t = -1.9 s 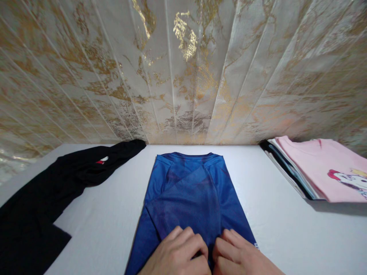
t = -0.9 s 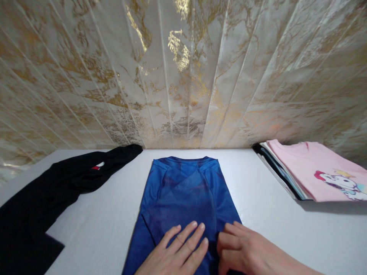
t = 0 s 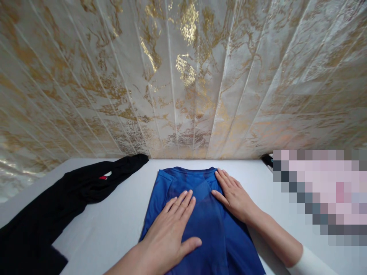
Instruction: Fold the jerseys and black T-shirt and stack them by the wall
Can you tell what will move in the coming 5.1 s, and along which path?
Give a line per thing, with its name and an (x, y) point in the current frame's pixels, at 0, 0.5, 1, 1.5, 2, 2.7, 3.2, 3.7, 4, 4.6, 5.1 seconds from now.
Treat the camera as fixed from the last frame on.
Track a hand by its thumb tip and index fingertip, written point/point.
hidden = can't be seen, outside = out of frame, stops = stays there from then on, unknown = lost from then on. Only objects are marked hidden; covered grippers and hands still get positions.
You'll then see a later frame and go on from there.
blue and magenta jersey: (195, 229) (193, 226) (195, 241) (197, 271) outside outside outside outside outside outside outside
left hand: (200, 241)/(198, 200) (166, 177)/(165, 164) unknown
right hand: (211, 192)/(213, 173) (213, 178)/(216, 165) (197, 196)/(201, 176) outside outside outside outside outside outside outside outside

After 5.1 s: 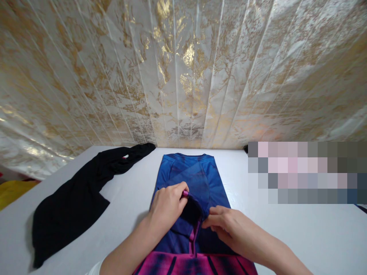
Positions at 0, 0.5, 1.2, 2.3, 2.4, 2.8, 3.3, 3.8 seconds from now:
left hand: (182, 196)/(187, 195) (190, 206)/(199, 202) (196, 230)/(208, 227) (174, 199)/(178, 184) (174, 197)/(178, 183) (187, 209)/(184, 187) (184, 203)/(181, 183) (179, 200)/(177, 181)
right hand: (221, 226)/(203, 233) (218, 227)/(195, 227) (230, 240)/(208, 234) (208, 229)/(188, 211) (208, 225)/(189, 210) (199, 218)/(190, 199) (189, 231)/(190, 200) (199, 200)/(200, 181)

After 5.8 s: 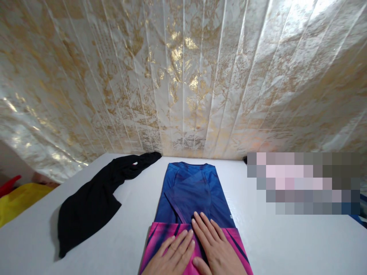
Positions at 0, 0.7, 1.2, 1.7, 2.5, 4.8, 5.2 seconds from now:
left hand: (186, 264)/(196, 243) (183, 264)/(186, 225) (159, 220)/(162, 214) (171, 226)/(170, 223) (173, 233)/(177, 235) unknown
right hand: (195, 258)/(191, 221) (207, 247)/(208, 215) (230, 227)/(223, 225) (213, 227)/(209, 227) (197, 233)/(191, 230) unknown

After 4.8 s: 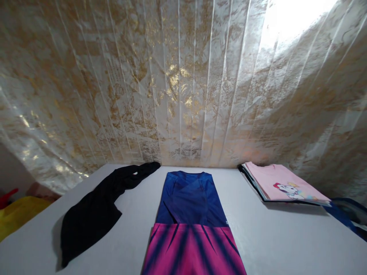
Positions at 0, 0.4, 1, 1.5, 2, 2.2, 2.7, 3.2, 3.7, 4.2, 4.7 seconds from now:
blue and magenta jersey: (191, 225) (192, 221) (191, 204) (191, 203) (192, 200) (191, 202) (194, 206) (193, 210) (192, 210) (192, 210) (193, 207)

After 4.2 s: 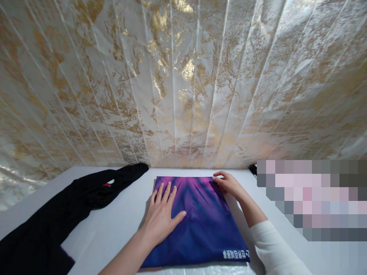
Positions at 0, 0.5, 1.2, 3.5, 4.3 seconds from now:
blue and magenta jersey: (191, 219) (192, 219) (194, 217) (189, 214) (195, 243)
left hand: (183, 211)/(176, 187) (185, 212)/(181, 191) (166, 221)/(170, 200) (143, 217)/(141, 201) (154, 232)/(152, 213)
right hand: (213, 179)/(213, 177) (215, 182)/(214, 172) (177, 221)/(182, 199) (215, 176)/(207, 173) (241, 227)/(231, 210)

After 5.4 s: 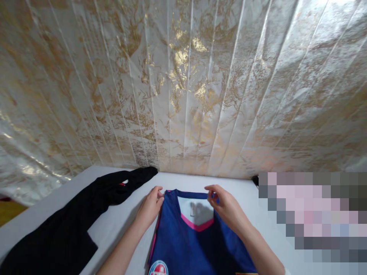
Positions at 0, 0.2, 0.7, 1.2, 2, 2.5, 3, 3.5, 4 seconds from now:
blue and magenta jersey: (196, 235) (195, 239) (189, 241) (192, 243) (194, 242) (196, 242) (199, 243) (200, 245) (202, 244)
left hand: (161, 198)/(164, 191) (158, 220)/(160, 208) (150, 247)/(158, 236) (149, 257)/(153, 252) (154, 258)/(158, 243) (153, 259)/outside (165, 244)/(156, 272) (159, 257)/(165, 235) (176, 241)/(175, 215)
right hand: (211, 198)/(204, 190) (179, 194)/(173, 191) (170, 196)/(167, 194) (171, 195)/(166, 193) (167, 195)/(164, 194) (167, 193)/(166, 194) (167, 191)/(167, 193) (168, 191)/(166, 192) (189, 244)/(183, 220)

